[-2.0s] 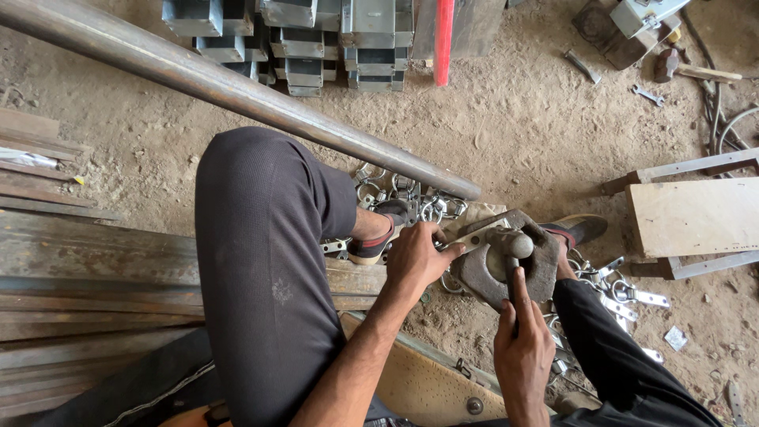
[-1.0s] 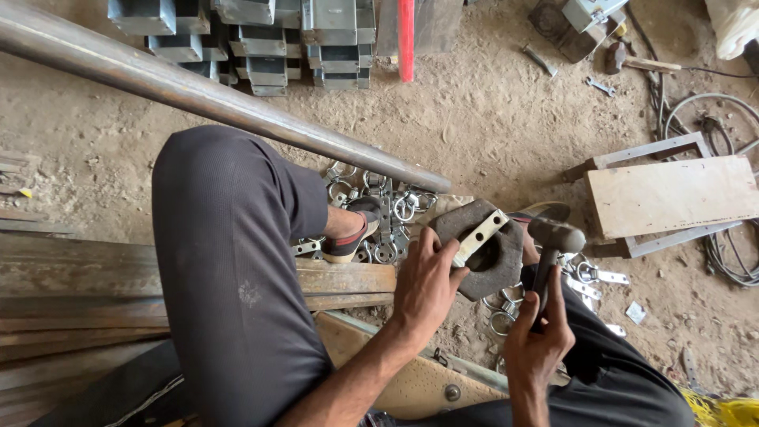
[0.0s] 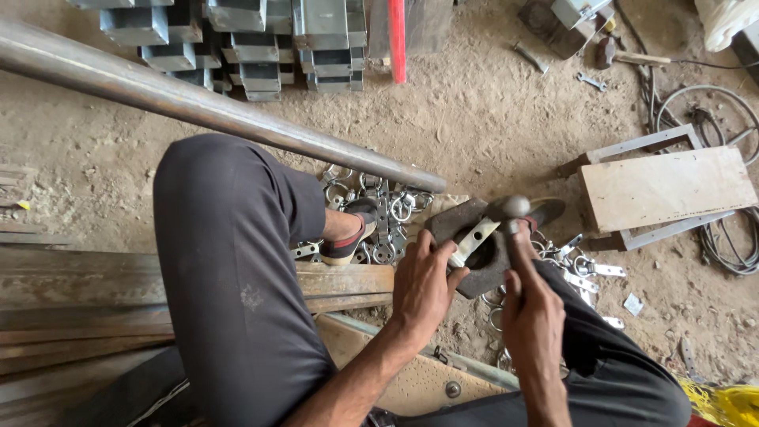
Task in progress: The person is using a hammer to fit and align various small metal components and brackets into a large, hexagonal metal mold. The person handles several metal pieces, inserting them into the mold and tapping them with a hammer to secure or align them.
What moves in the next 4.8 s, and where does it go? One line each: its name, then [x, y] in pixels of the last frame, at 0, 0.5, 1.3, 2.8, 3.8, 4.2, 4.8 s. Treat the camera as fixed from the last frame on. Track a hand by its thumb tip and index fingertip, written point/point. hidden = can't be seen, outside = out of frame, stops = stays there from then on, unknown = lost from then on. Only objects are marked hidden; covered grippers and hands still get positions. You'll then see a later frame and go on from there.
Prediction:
ball-peen hammer: [511, 217] [531, 227] [526, 246] [544, 242] [537, 236] stops
perforated metal bracket with ring: [471, 242] [471, 240] [410, 204] [472, 214] stops
left hand: [469, 271]/[452, 246] [466, 270]/[449, 244] [402, 222]/[411, 230] [445, 233]/[451, 223] [471, 246]/[457, 233] stops
right hand: [511, 270]/[517, 234] [520, 276]/[538, 244] [492, 285]/[517, 283] [518, 282]/[532, 277] [517, 275]/[531, 271] stops

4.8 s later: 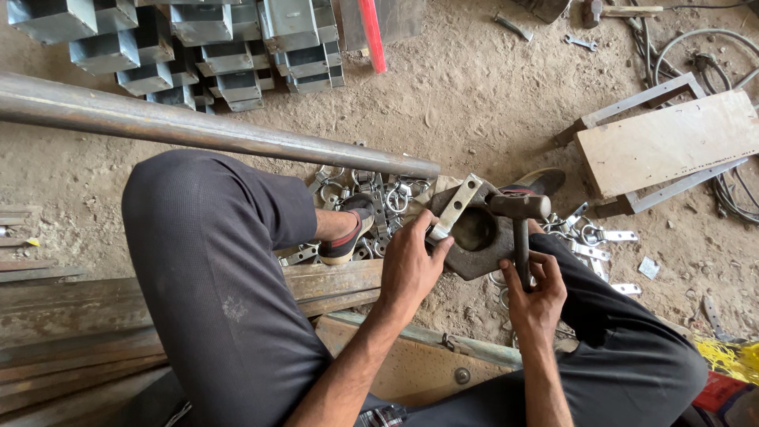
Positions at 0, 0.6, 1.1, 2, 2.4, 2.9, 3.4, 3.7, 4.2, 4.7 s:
ball-peen hammer: [519, 221] [520, 221] [520, 221] [510, 226] [546, 208] [478, 206] [497, 227] stops
perforated metal bracket with ring: [453, 210] [453, 210] [453, 209] [440, 224] [431, 221] stops
left hand: [452, 238]/[438, 227] [453, 239]/[438, 227] [453, 239]/[438, 227] [423, 225]/[410, 227] [415, 227]/[398, 228] [417, 229]/[402, 229] stops
right hand: [503, 264]/[519, 259] [504, 263]/[519, 259] [504, 263]/[519, 259] [510, 267]/[522, 261] [536, 275]/[563, 241] [489, 258]/[496, 220] [494, 276]/[508, 243] stops

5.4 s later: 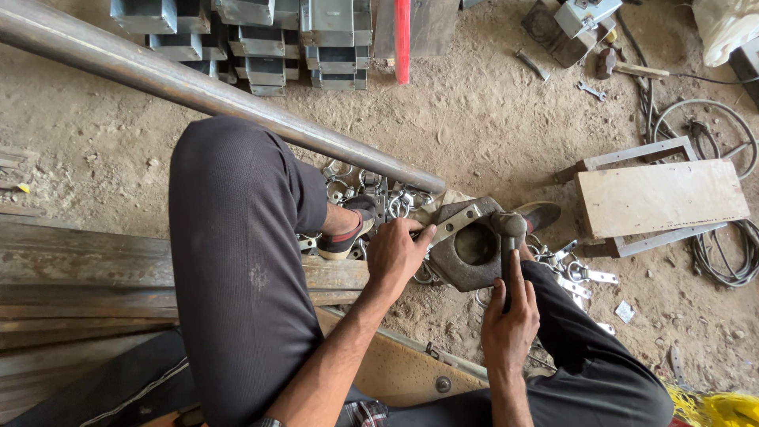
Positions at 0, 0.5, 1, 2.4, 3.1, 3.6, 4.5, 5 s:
ball-peen hammer: [510, 234] [511, 235] [512, 235] [486, 229] [518, 237] stops
perforated metal bracket with ring: [448, 225] [447, 225] [448, 224] [443, 221] [450, 216] [462, 224] [428, 238] [437, 206]
left hand: [435, 229]/[422, 233] [436, 233]/[422, 234] [437, 233]/[420, 233] [439, 230]/[418, 231] [432, 241]/[425, 220] [435, 245]/[437, 223] [422, 225]/[422, 226] [436, 239]/[427, 212]
right hand: [501, 281]/[518, 251] [503, 281]/[519, 252] [503, 282]/[519, 251] [487, 282]/[493, 247] [515, 285]/[527, 255] stops

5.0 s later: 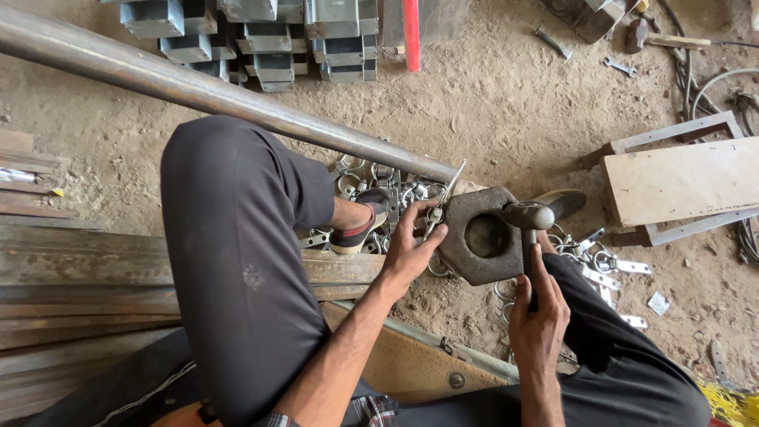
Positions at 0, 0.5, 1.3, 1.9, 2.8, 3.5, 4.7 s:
ball-peen hammer: [529, 228] [531, 227] [530, 224] [519, 213] [498, 218] [500, 219] [507, 202]
perforated metal bracket with ring: [445, 199] [462, 203] [457, 196] [458, 192] [433, 211] [430, 205] [439, 208]
left hand: [444, 232]/[435, 206] [424, 227]/[447, 204] [410, 233]/[432, 193] [403, 231]/[442, 190] [414, 215]/[383, 208] [428, 215]/[417, 196] [434, 213]/[436, 209]
right hand: [525, 275]/[538, 245] [524, 276]/[537, 244] [524, 274]/[538, 241] [519, 267]/[528, 232] [496, 270]/[508, 233] [492, 274]/[506, 240] [503, 262]/[515, 224]

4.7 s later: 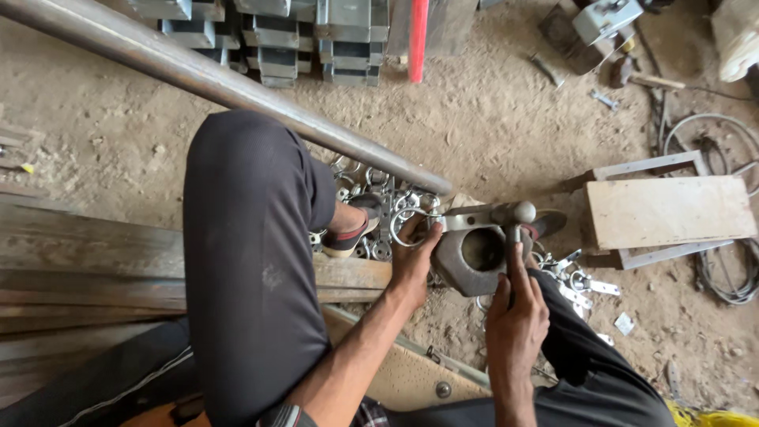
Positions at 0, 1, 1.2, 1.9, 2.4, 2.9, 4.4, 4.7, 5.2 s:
ball-peen hammer: [512, 223] [507, 238] [530, 233] [502, 229] [577, 225] [505, 217] [461, 233] [473, 223] [470, 233]
right hand: [505, 281]/[519, 246] [506, 290]/[519, 256] [521, 285]/[536, 259] [498, 282]/[514, 244] [538, 282]/[574, 258] [499, 270]/[514, 237] [465, 286]/[466, 253] [479, 273]/[489, 242] [473, 291]/[480, 260]

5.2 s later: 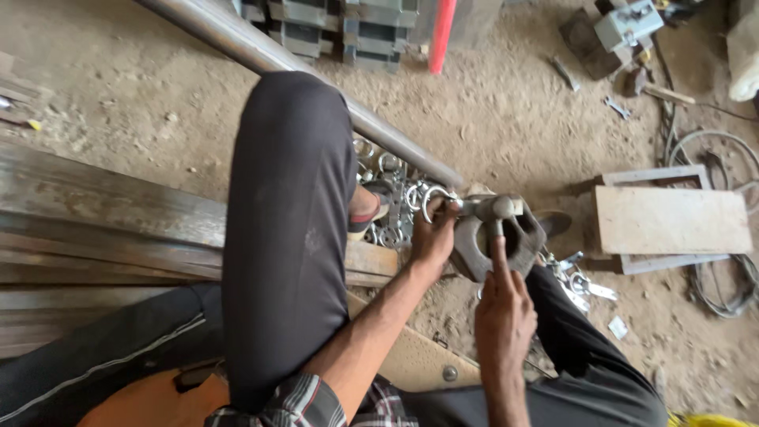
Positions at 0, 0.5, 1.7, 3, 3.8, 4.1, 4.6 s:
ball-peen hammer: [495, 217] [569, 213] [491, 211] [576, 205] [562, 240] stops
perforated metal bracket with ring: [460, 206] [469, 205] [448, 199] [453, 202] [469, 200] [482, 207] [470, 232]
left hand: [460, 198]/[459, 207] [456, 200]/[459, 201] [447, 197]/[432, 189] [434, 199]/[432, 194] [450, 190]/[450, 183] [477, 192]/[473, 199] [464, 252]/[445, 225]
right hand: [493, 274]/[502, 243] [542, 270]/[573, 247] [483, 268]/[501, 236] [554, 271]/[586, 237] [541, 282]/[568, 260] stops

